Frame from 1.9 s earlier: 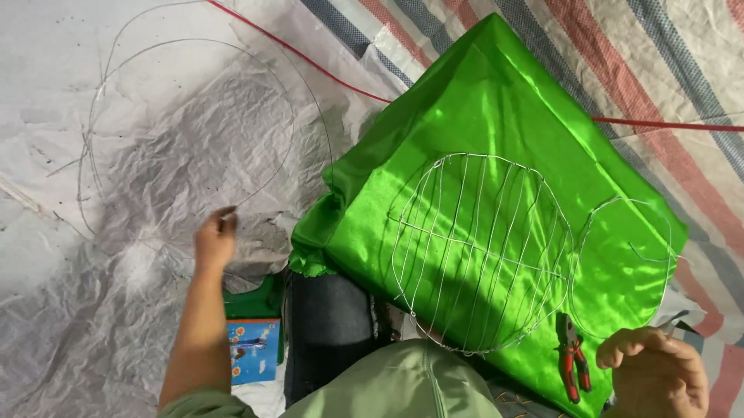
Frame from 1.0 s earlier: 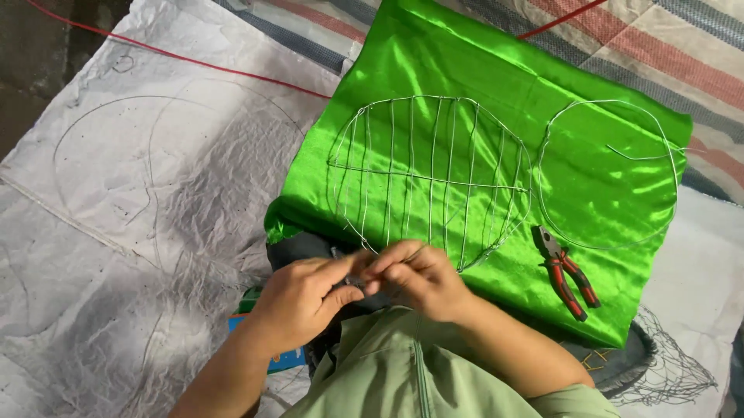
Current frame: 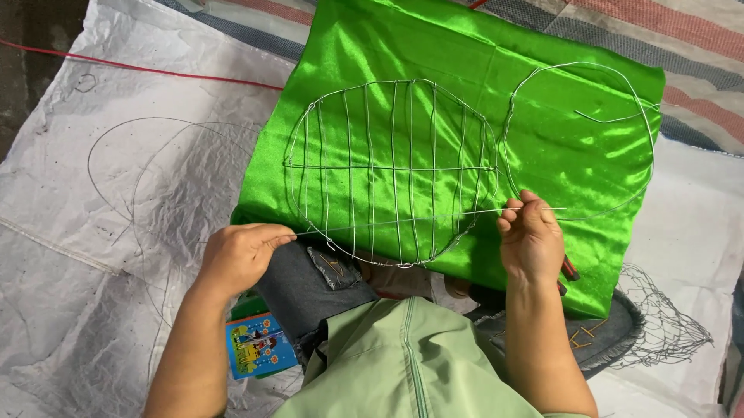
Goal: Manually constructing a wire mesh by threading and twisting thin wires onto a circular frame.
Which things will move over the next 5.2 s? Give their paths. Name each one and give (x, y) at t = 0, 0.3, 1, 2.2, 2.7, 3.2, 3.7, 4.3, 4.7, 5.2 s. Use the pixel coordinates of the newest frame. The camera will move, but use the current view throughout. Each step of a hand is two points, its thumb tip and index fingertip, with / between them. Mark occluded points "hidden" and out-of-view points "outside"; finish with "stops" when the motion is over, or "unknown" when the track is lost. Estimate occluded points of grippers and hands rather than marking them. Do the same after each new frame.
red and black pliers: (567, 271) (567, 271) (567, 271) (567, 271) (567, 271) (567, 271) (567, 271) (532, 257) (456, 289) (437, 273)
long coiled wire: (157, 197) (140, 186) (141, 167) (127, 166) (131, 167) (226, 115) (199, 135) (109, 227) (344, 233) (398, 249)
left hand: (286, 231)/(292, 235) (283, 214)/(288, 216) (276, 220)/(281, 220) (267, 220)/(274, 219) (270, 221)/(276, 221) (258, 229)/(267, 227) (253, 229)/(264, 226) (289, 273)/(304, 264) (436, 246)/(437, 241) (431, 257)/(425, 256)
right hand: (543, 203)/(529, 195) (534, 199)/(524, 193) (516, 213)/(521, 216) (517, 221)/(509, 211) (509, 219)/(509, 213) (503, 221)/(494, 214) (544, 234)/(549, 218) (532, 297)/(540, 257) (444, 314)/(435, 302) (429, 297)/(431, 264)

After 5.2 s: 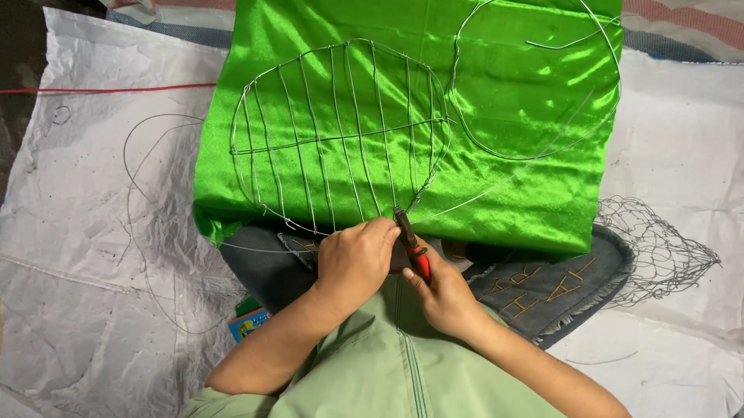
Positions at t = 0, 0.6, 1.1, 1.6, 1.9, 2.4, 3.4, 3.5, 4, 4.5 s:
red and black pliers: (413, 246) (403, 245) (447, 257) (500, 206) (476, 207) stops
long coiled wire: (174, 221) (164, 226) (136, 187) (122, 217) (94, 241) stops
straight wire piece: hidden hidden (521, 146) (521, 146) (521, 146) (523, 150) (337, 175) (334, 180) (352, 188) (362, 192)
left hand: (394, 230)/(391, 230) (386, 232)/(384, 234) (290, 267)/(295, 266) (214, 313)/(221, 311) (231, 295)/(226, 286) (239, 256)/(235, 233) (244, 190)/(248, 191) (251, 194)/(260, 195) (291, 198)/(309, 199) (295, 199)/(313, 201)
right hand: (404, 272)/(405, 238) (395, 263)/(396, 252) (458, 285)/(449, 266) (531, 222)/(539, 179) (564, 137)/(554, 124) (564, 136)/(560, 134) (406, 162)/(402, 162) (409, 170)/(404, 170) (392, 183)/(383, 182) (403, 188)/(390, 188)

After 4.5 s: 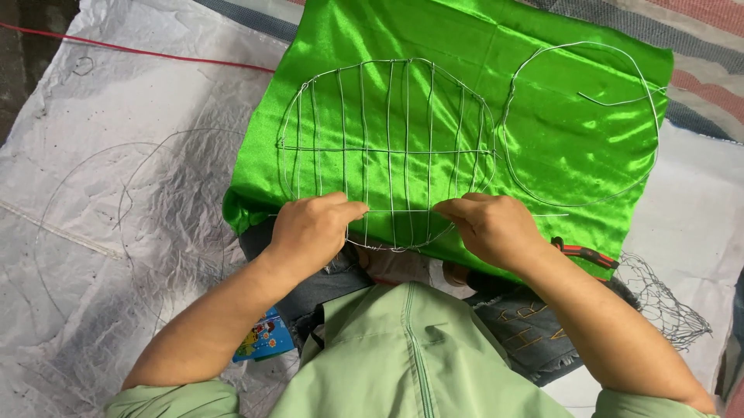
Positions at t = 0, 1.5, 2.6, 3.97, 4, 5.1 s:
round wire grid frame: (386, 152) (386, 152) (386, 152) (386, 152) (386, 152) (387, 172)
straight wire piece: (416, 211) (383, 192) (386, 191) (464, 181) (480, 182) (598, 213)
left hand: (349, 206)/(364, 211) (278, 185)/(281, 190) (280, 186)/(280, 191) (299, 195)/(299, 191) (314, 197)/(314, 193) (460, 217)/(459, 200)
right hand: (454, 214)/(441, 211) (505, 187)/(497, 184) (505, 198)/(504, 193) (660, 206)/(607, 173) (645, 210)/(601, 175) (611, 209)/(600, 210)

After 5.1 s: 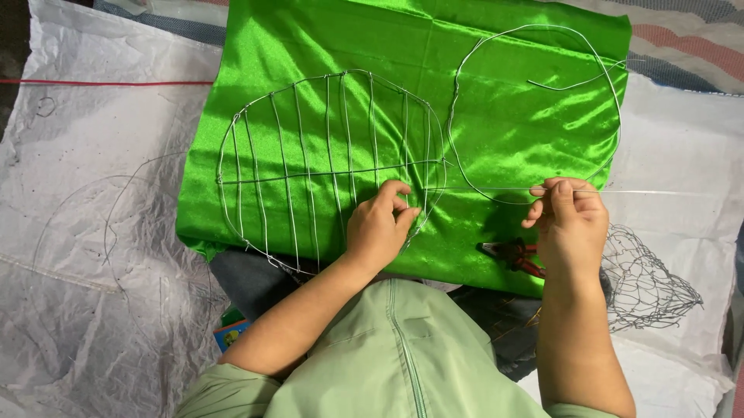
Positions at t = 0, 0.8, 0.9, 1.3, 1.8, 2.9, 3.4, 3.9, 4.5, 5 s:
round wire grid frame: (332, 173) (328, 184) (326, 184) (329, 185) (325, 185) (323, 186) (328, 188) (328, 186) (333, 185) (335, 186)
straight wire piece: (546, 189) (542, 207) (541, 207) (535, 210) (565, 224) (546, 245) (535, 243) (531, 236) (519, 218) (519, 197)
left hand: (411, 210)/(406, 193) (400, 228)/(393, 216) (399, 226)/(394, 213) (402, 215)/(407, 209) (410, 224)/(397, 223) (407, 214)/(396, 219) (369, 230)/(355, 226) (366, 226)/(360, 230) (369, 224)/(362, 230) (368, 219)/(371, 220)
right hand: (564, 181)/(554, 183) (558, 200)/(544, 199) (551, 199)/(538, 199) (547, 203)/(534, 205) (546, 217)/(537, 214) (521, 232)/(513, 223) (519, 230)/(512, 220) (499, 222)/(488, 216) (495, 208)/(485, 209) (513, 190)/(503, 190)

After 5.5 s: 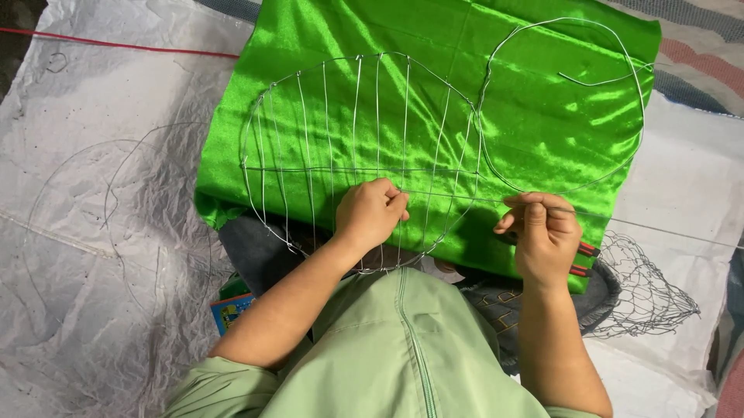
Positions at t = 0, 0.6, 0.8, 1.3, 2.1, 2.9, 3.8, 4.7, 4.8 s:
round wire grid frame: (362, 167) (367, 172) (366, 172) (369, 173) (367, 183) (349, 169) (356, 165) (401, 149) (394, 159)
straight wire piece: (564, 211) (562, 208) (562, 210) (563, 193) (558, 192) (513, 194) (503, 193) (573, 214) (550, 211)
left hand: (402, 200)/(402, 207) (411, 203)/(404, 212) (408, 200)/(403, 207) (400, 209)/(404, 203) (408, 212)/(398, 215) (397, 208)/(385, 211) (389, 200)/(379, 197) (413, 192)/(410, 201) (416, 194)/(414, 203)
right hand: (540, 199)/(528, 198) (558, 201)/(544, 202) (547, 202)/(534, 204) (542, 191)/(533, 189) (536, 189)/(525, 187) (507, 188)/(498, 184) (500, 187)/(491, 184) (458, 223)/(460, 211) (476, 218)/(469, 210)

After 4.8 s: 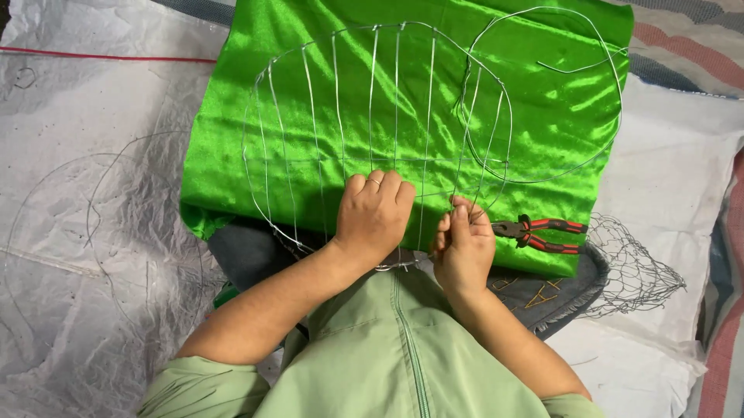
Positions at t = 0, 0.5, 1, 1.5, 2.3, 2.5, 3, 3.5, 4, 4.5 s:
round wire grid frame: (377, 153) (384, 148) (432, 129) (390, 136) (409, 142) (415, 147) (416, 146) (413, 148) (421, 151) (439, 163)
straight wire piece: (535, 195) (566, 157) (563, 158) (517, 169) (514, 185) (522, 191) (537, 197) (526, 199) (524, 225) (539, 234)
left hand: (401, 187)/(400, 196) (404, 179)/(398, 186) (400, 185)/(386, 184) (380, 244)/(375, 192) (379, 247)/(378, 234) (385, 244)/(388, 231) (382, 241)/(386, 226) (386, 241)/(387, 215) (389, 243)/(395, 217) (393, 251)/(400, 224)
right hand: (464, 208)/(457, 201) (492, 195)/(484, 181) (527, 185)/(521, 173) (506, 191)/(496, 176) (412, 207)/(406, 211) (424, 195)/(422, 201) (427, 196)/(416, 194) (412, 209)/(402, 207) (428, 207)/(430, 212) (446, 218)/(441, 223)

